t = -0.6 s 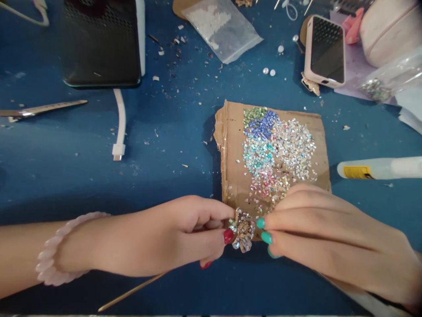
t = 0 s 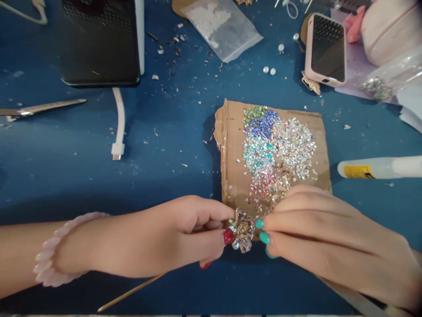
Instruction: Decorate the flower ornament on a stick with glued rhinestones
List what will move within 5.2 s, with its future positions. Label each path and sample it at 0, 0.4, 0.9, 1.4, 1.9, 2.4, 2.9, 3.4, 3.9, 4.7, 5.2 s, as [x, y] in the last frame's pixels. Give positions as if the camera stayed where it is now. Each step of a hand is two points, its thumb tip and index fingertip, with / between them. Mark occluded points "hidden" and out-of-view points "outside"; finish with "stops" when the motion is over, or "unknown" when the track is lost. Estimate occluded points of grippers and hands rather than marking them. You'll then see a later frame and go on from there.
long metal tweezers: [346, 294] [350, 275] [354, 229] [360, 224] [342, 205] [340, 218] [340, 218] [344, 225] [329, 207] [326, 221] [363, 201]
left hand: [229, 237]/[213, 259] [237, 234]/[231, 258] [238, 242]/[237, 256] [241, 230]/[239, 254] [237, 231]/[240, 252] [238, 233]/[241, 253] [238, 233]/[240, 252] [236, 232]/[229, 253] [235, 231]/[234, 249] [235, 232]/[239, 250] [236, 233]/[238, 251]
right hand: [290, 259]/[265, 251] [301, 248]/[273, 250] [286, 223]/[279, 231] [287, 220]/[284, 227] [285, 207]/[283, 214] [281, 221]/[281, 221] [282, 222]/[281, 222] [283, 227]/[280, 227] [282, 203]/[277, 210] [277, 209]/[274, 216] [296, 200]/[287, 198]

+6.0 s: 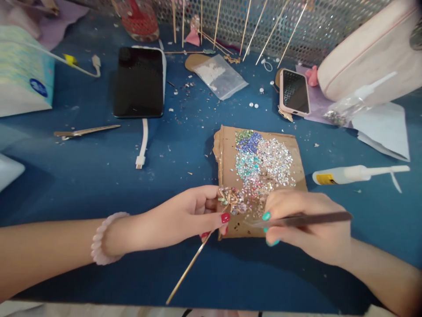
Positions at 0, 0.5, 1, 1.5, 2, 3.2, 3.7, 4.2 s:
long metal tweezers: [300, 220] [290, 239] [285, 242] [286, 243] [286, 246] [289, 249] [289, 250] [285, 251]
left hand: [237, 218]/[236, 214] [237, 228]/[234, 219] [232, 231]/[232, 222] [231, 229]/[235, 219] [232, 232]/[232, 220] [227, 234]/[229, 221] [233, 228]/[233, 219] [235, 224]/[237, 217]
right hand: [265, 236]/[271, 226] [251, 251]/[259, 241] [246, 256]/[253, 242] [248, 253]/[254, 243] [244, 257]/[253, 244] [246, 251]/[254, 244] [248, 252]/[250, 246] [251, 256]/[249, 249]

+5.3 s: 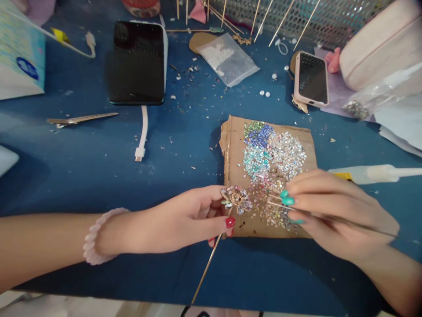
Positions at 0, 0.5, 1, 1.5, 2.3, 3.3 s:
long metal tweezers: [330, 217] [313, 203] [307, 208] [302, 208] [322, 172] [359, 54]
left hand: [239, 220]/[244, 220] [240, 227]/[237, 225] [238, 225]/[240, 222] [237, 209]/[243, 209] [237, 212]/[241, 212] [239, 218]/[237, 213]
right hand: [286, 210]/[287, 211] [270, 199]/[272, 200] [271, 202]/[271, 204] [269, 203]/[269, 206] [294, 169]/[283, 173] [345, 62]/[331, 61]

